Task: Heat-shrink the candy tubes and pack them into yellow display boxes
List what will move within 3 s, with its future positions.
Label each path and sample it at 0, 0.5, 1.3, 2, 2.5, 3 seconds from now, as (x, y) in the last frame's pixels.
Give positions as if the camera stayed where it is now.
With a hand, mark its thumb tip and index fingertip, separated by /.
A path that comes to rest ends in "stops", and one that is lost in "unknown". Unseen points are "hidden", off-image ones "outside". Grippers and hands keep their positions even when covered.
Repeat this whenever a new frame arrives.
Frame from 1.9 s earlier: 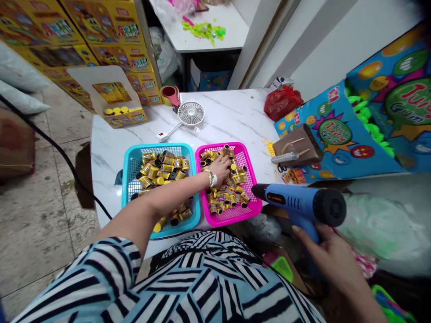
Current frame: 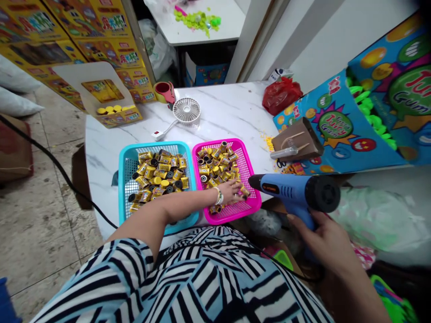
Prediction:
blue heat gun: (296, 191) (270, 199) (280, 207) (277, 206) (282, 200) (285, 191)
left hand: (234, 200)/(242, 200) (215, 208)/(211, 208) (215, 199)/(215, 202) (223, 212)/(221, 211) (220, 205)/(217, 203) (231, 214)/(230, 209)
right hand: (292, 218)/(299, 222) (276, 225)/(278, 223) (280, 239)/(287, 242) (280, 232)/(285, 229) (281, 227)/(288, 228) (282, 216)/(288, 217)

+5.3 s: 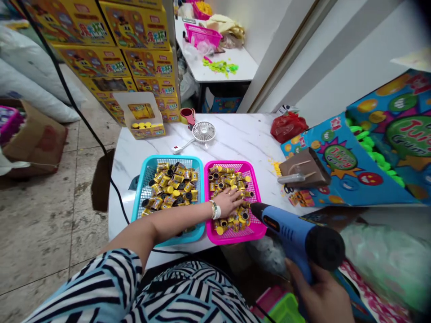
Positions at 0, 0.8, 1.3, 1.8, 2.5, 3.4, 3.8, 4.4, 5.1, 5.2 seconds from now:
blue heat gun: (298, 235) (283, 190) (277, 192) (283, 234) (284, 237) (236, 204) (269, 227) (278, 217) (289, 214) (280, 210)
handful of yellow candy tubes: hidden hidden hidden (185, 190) (217, 186) hidden hidden hidden hidden hidden
left hand: (237, 212)/(241, 201) (241, 194)/(237, 178) (223, 213)/(219, 196) (194, 202)/(192, 187) (224, 198)/(218, 179) (176, 216)/(170, 208) (176, 215)/(173, 203) (187, 215)/(185, 207) (209, 190)/(205, 181) (189, 194)/(185, 189)
right hand: (286, 264)/(292, 270) (279, 211)/(283, 218) (276, 218)/(284, 224) (275, 266)/(283, 276) (271, 269)/(279, 276) (238, 229)/(245, 224) (267, 255)/(274, 256) (274, 244)/(281, 249) (285, 238)/(293, 244) (279, 235)/(286, 237)

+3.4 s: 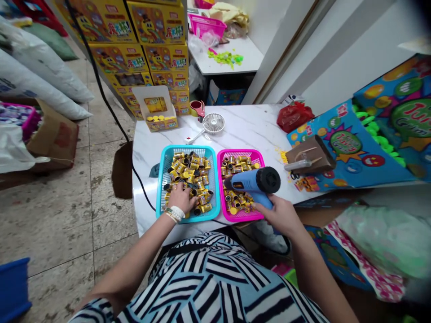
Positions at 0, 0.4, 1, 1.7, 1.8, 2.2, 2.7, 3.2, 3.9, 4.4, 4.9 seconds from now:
blue heat gun: (252, 182) (282, 202) (290, 194) (300, 191) (292, 188) (266, 174) (277, 185) (278, 200) (287, 199) (276, 184) (266, 181)
left hand: (197, 196)/(190, 191) (196, 196)/(192, 186) (205, 196)/(203, 190) (225, 173)/(220, 166) (207, 177)/(203, 174) (181, 200)/(178, 197) (176, 197)/(175, 195) (188, 208)/(188, 203) (188, 211)/(189, 204) (188, 211)/(188, 203) (193, 208)/(192, 200)
right hand: (256, 202)/(261, 200) (281, 223)/(287, 225) (287, 215)/(292, 220) (297, 210)/(303, 215) (291, 208)/(297, 211) (269, 191)/(273, 187) (275, 204)/(283, 203) (279, 222)/(287, 226) (282, 219)/(291, 221) (276, 203)/(281, 204) (272, 198)/(274, 194)

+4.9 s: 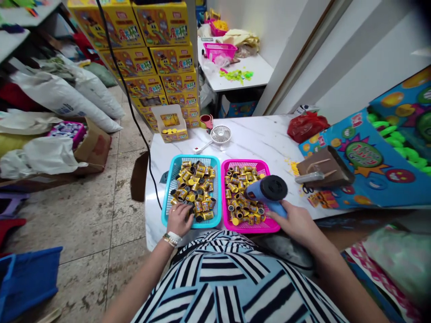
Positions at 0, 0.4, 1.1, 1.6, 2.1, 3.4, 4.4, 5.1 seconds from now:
blue heat gun: (265, 191) (281, 194) (294, 186) (292, 194) (285, 194) (293, 178) (292, 189) (297, 189)
left hand: (194, 213)/(195, 206) (238, 196)/(236, 180) (249, 212)/(250, 206) (236, 211)/(234, 201) (237, 212)/(235, 203) (253, 202)/(248, 185) (249, 206)/(239, 188) (243, 211)/(245, 200)
right hand: (270, 210)/(275, 206) (283, 214)/(287, 213) (294, 205)/(297, 207) (295, 211)/(297, 213) (292, 213)/(295, 212) (293, 197)/(296, 199) (296, 211)/(303, 211) (299, 209)/(304, 210)

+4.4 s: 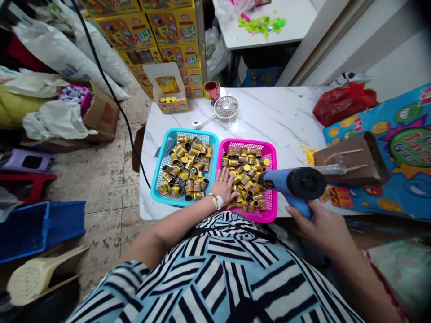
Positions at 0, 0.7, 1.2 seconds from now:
blue heat gun: (292, 182) (299, 183) (252, 157)
left hand: (241, 193)/(234, 173) (233, 197)/(238, 187) (182, 206)/(183, 196)
right hand: (290, 209)/(299, 210) (294, 208)/(301, 208) (246, 178)/(257, 176)

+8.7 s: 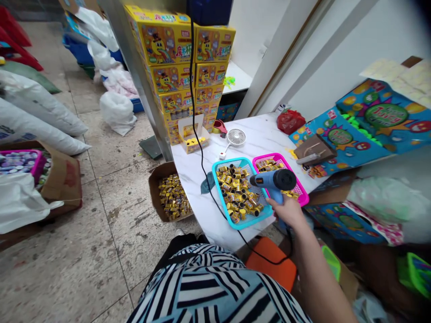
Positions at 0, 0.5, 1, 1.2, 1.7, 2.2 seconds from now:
blue heat gun: (273, 181) (281, 215) (281, 205) (290, 200) (277, 200) (266, 179)
right hand: (268, 198)/(273, 200) (275, 237)/(280, 241) (280, 225)/(283, 225) (289, 220)/(292, 224) (280, 219)/(281, 218) (267, 198)/(270, 195)

